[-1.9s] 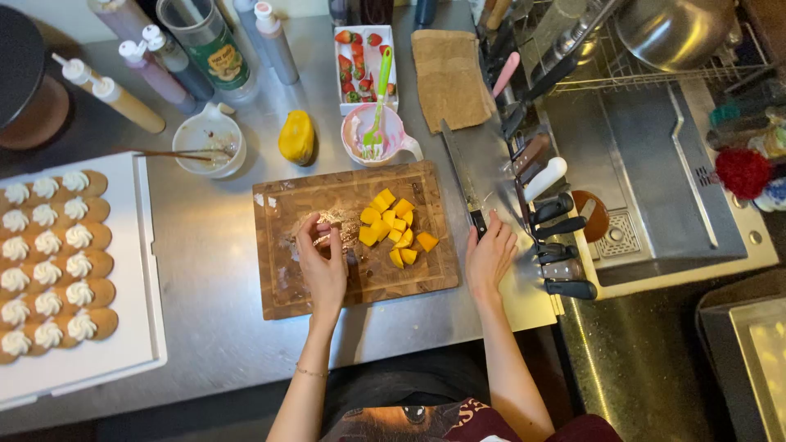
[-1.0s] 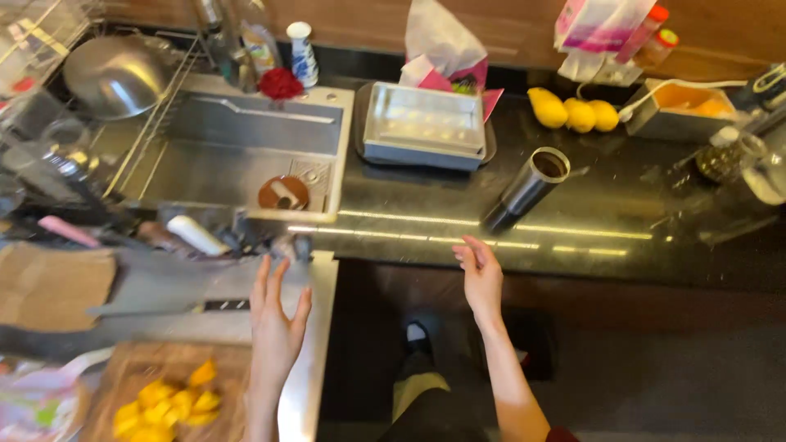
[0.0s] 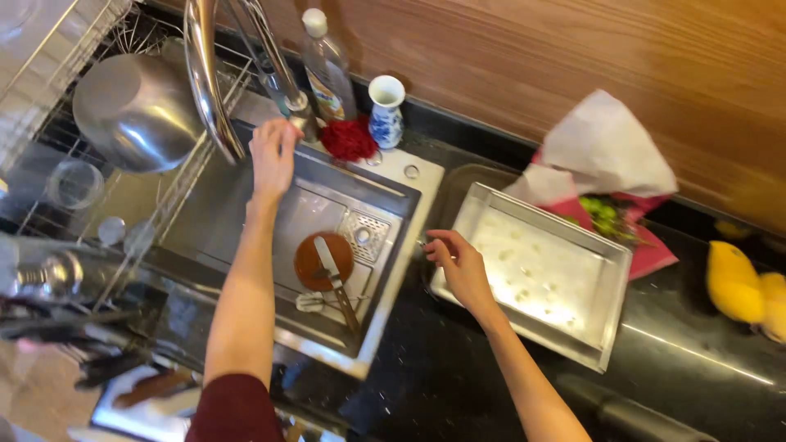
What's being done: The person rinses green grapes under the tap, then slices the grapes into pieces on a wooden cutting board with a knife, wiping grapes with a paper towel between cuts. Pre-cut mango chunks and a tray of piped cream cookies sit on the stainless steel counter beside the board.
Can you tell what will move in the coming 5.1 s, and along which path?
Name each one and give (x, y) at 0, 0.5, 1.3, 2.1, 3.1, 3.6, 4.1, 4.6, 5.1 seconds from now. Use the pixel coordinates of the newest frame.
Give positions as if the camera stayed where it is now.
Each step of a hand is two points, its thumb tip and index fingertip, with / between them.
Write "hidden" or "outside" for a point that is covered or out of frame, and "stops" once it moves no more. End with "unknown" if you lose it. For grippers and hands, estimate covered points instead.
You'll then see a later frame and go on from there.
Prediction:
pink and white fruit bag: (598, 178) (598, 178) (598, 178) (598, 178) (653, 198) (652, 208) (586, 223) (566, 238) (559, 231)
bunch of green grapes: (605, 216) (605, 216) (605, 216) (605, 216) (622, 226) (645, 243) (584, 273) (563, 273) (615, 267)
left hand: (289, 130)/(294, 132) (307, 226)/(313, 220) (303, 224)/(309, 226) (306, 207)/(278, 190) (643, 184)/(642, 180) (626, 189)/(630, 187) (550, 286)/(542, 281) (519, 263)/(533, 252) (535, 246)/(540, 242)
right hand: (436, 245)/(429, 236) (555, 226)/(547, 218) (415, 219)/(415, 214) (459, 237)/(461, 232) (636, 219)/(647, 215) (685, 231)/(696, 234) (599, 262)/(620, 253) (555, 291)/(574, 281) (614, 281)/(609, 268)

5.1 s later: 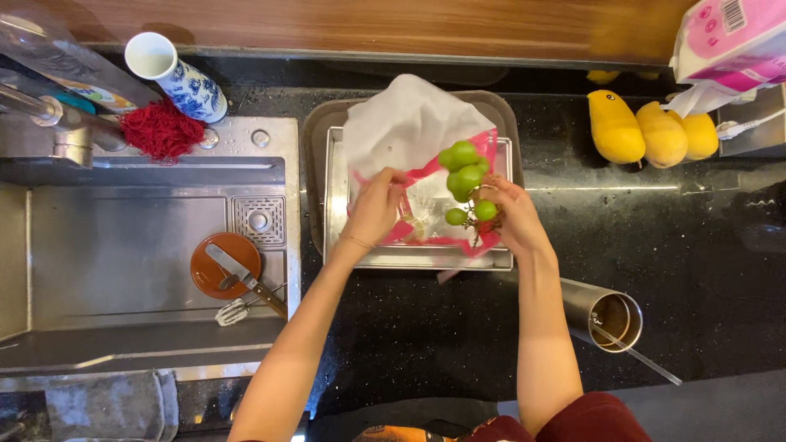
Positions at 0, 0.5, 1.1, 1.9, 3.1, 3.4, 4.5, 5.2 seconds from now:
bunch of green grapes: (468, 184) (458, 172) (485, 163) (472, 174) (424, 213) hidden hidden hidden
green grape: hidden hidden (413, 193) (416, 211) (305, 364) outside outside outside
green grape: hidden hidden hidden (419, 192) hidden hidden outside outside
left hand: (397, 187)/(401, 180) (459, 177)/(437, 153) (431, 193)/(424, 172) (416, 185)/(438, 181) (320, 364)/(327, 344) outside outside outside
right hand: (481, 193)/(475, 179) (469, 182)/(470, 171) (494, 169)/(493, 163) (491, 182)/(479, 169) (442, 185)/(454, 178) outside outside outside

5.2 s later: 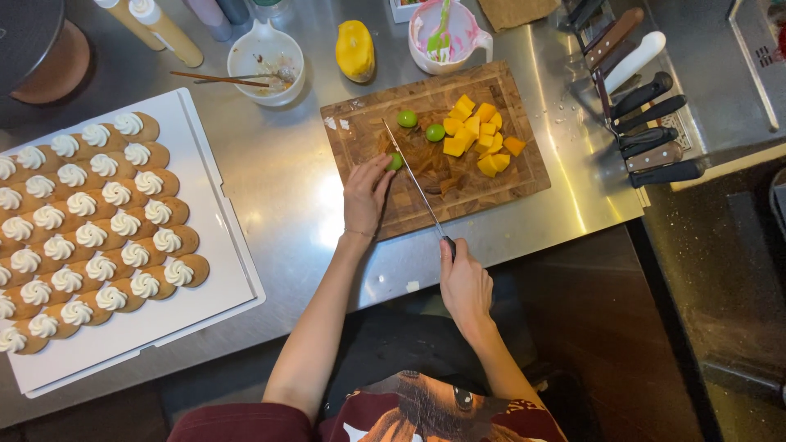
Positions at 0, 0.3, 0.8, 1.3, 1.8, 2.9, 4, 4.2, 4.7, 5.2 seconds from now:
long black-handled knife: (420, 190) (412, 192) (409, 197) (440, 193) (431, 196) (433, 194) (393, 159) (415, 194) (487, 184) (426, 201)
green grape: (394, 161) (392, 159) (392, 162) (411, 164) (410, 160) (387, 167) (390, 158) (393, 156) (429, 176) (429, 176)
green grape: (407, 119) (407, 119) (407, 119) (407, 119) (407, 119) (407, 119) (407, 119) (407, 119) (440, 128) (391, 181)
left hand: (393, 174)/(389, 157) (390, 172)/(389, 155) (386, 176)/(382, 159) (415, 176)/(406, 160) (412, 171)/(406, 162) (391, 178)/(388, 159) (389, 173)/(386, 156) (388, 168)/(382, 152) (427, 145)/(431, 121) (392, 192)/(382, 177)
right hand: (443, 243)/(454, 249) (436, 244)/(448, 253) (432, 247)/(446, 258) (463, 247)/(474, 257) (455, 250)/(468, 264) (455, 251)/(458, 256) (418, 212)/(432, 220) (437, 244)/(451, 251) (495, 250)/(487, 258) (458, 253)/(461, 255)

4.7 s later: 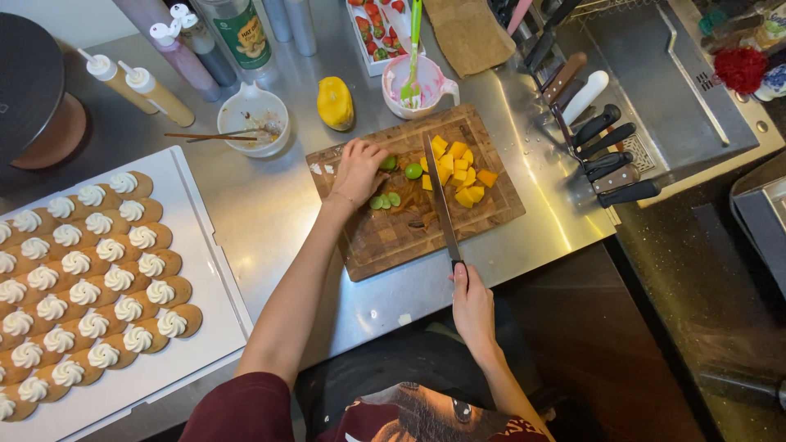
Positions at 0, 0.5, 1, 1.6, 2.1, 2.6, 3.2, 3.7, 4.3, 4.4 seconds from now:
long black-handled knife: (442, 206) (388, 228) (379, 236) (390, 243) (401, 229) (398, 236) (381, 213) (413, 237) (390, 223) (378, 229)
green grape: (388, 162) (347, 216) (348, 209) (339, 203) (372, 205) (372, 199) (374, 200) (368, 208) (346, 200) (349, 210)
left hand: (385, 173)/(386, 151) (354, 222)/(343, 208) (355, 220)/(348, 206) (351, 207)/(343, 195) (376, 214)/(367, 200) (368, 210)/(369, 200) (369, 211)/(369, 200) (332, 217)/(307, 202) (352, 209)/(341, 189) (350, 218)/(340, 201)
right hand: (458, 268)/(453, 276) (424, 275)/(428, 276) (418, 282)/(427, 285) (424, 289)/(436, 294) (432, 280)/(443, 289) (429, 286)/(441, 295) (415, 264)/(427, 270) (449, 295)/(452, 300) (423, 275)/(426, 279) (416, 281)/(421, 286)

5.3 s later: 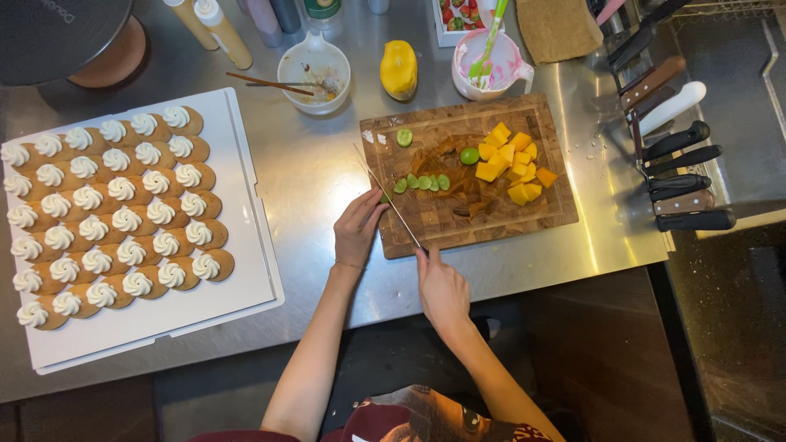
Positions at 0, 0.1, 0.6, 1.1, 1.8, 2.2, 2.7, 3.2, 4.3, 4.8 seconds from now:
long black-handled knife: (391, 203) (400, 223) (479, 207) (475, 214) (591, 247) (614, 281) (515, 231) (420, 266) (457, 215) (446, 221)
green grape: (383, 196) (381, 195) (413, 194) (392, 204) (421, 187) stops
green grape: (469, 156) (469, 156) (469, 156) (469, 156) (469, 156) (469, 156) (459, 193) (340, 221) (418, 203) (413, 204)
left hand: (384, 205)/(378, 190) (379, 203)/(371, 189) (425, 166)/(422, 145) (384, 210)/(374, 201) (553, 363)/(551, 353) (595, 384)/(583, 368) (442, 197)/(446, 171) (347, 221)/(330, 202) (410, 212)/(399, 199) (407, 212)/(397, 200)
right hand: (417, 253)/(430, 259) (426, 274)/(438, 281) (498, 281)/(488, 290) (488, 288)/(476, 290) (591, 337)/(588, 328) (620, 365)/(612, 353) (531, 302)/(517, 304) (458, 304)/(463, 306) (498, 262)/(498, 265) (487, 263)/(488, 265)

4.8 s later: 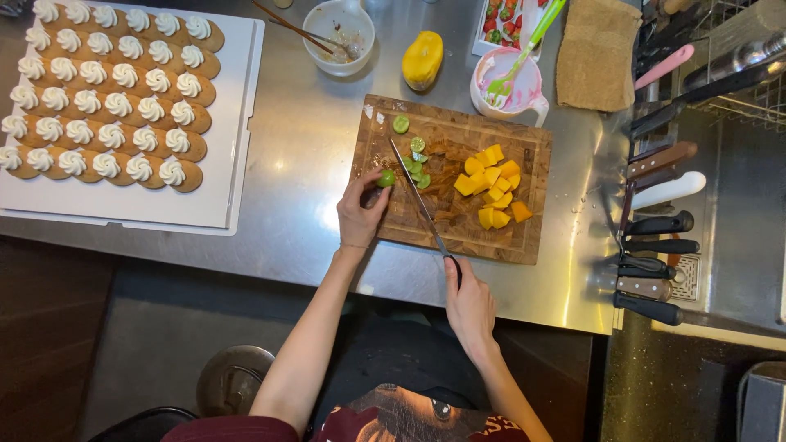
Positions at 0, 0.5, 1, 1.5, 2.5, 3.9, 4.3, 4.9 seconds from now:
long black-handled knife: (424, 209) (410, 207) (400, 190) (430, 219) (425, 217) (403, 215) (400, 211) (409, 234)
green grape: (386, 178) (390, 177) (392, 175) (383, 191) (398, 183) (380, 189) (378, 188) (363, 166)
left hand: (388, 188)/(381, 173) (387, 189)/(384, 173) (387, 189)/(384, 174) (403, 196)/(389, 178) (400, 189)/(398, 178) (382, 195)/(375, 180) (382, 195)/(377, 182) (371, 170)/(365, 155)
right hand: (449, 261)/(452, 265) (440, 261)/(450, 270) (427, 242)/(442, 249) (456, 273)/(464, 282) (448, 267)/(461, 276) (431, 266)/(443, 275) (424, 262)/(439, 268) (435, 287)/(449, 294)

